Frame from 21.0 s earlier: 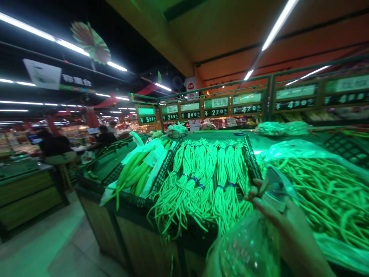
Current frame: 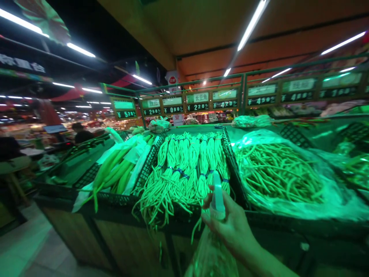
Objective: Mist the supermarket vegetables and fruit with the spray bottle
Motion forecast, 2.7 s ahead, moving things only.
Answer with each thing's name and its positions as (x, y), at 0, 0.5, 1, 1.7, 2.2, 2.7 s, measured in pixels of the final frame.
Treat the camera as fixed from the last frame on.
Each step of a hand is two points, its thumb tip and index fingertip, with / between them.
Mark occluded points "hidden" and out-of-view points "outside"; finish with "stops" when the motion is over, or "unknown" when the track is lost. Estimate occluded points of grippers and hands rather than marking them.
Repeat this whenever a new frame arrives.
clear plastic spray bottle: (214, 242) (297, 266) (332, 263) outside outside outside
right hand: (203, 212)/(207, 193) (269, 204)/(266, 192) (303, 201)/(294, 186) (353, 190)/(336, 180) outside outside

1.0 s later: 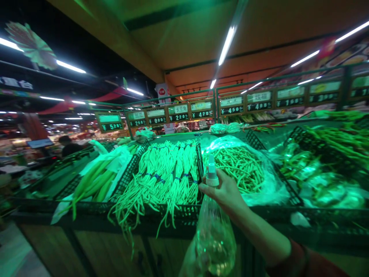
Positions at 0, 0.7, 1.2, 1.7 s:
clear plastic spray bottle: (214, 223) (241, 215) (271, 218) (282, 232)
left hand: (209, 246)/(218, 246) (232, 244)/(237, 231) (263, 251)/(263, 226) (273, 265)/(271, 235)
right hand: (199, 185)/(204, 177) (228, 176)/(230, 171) (261, 174)/(263, 171) (275, 182)/(276, 175)

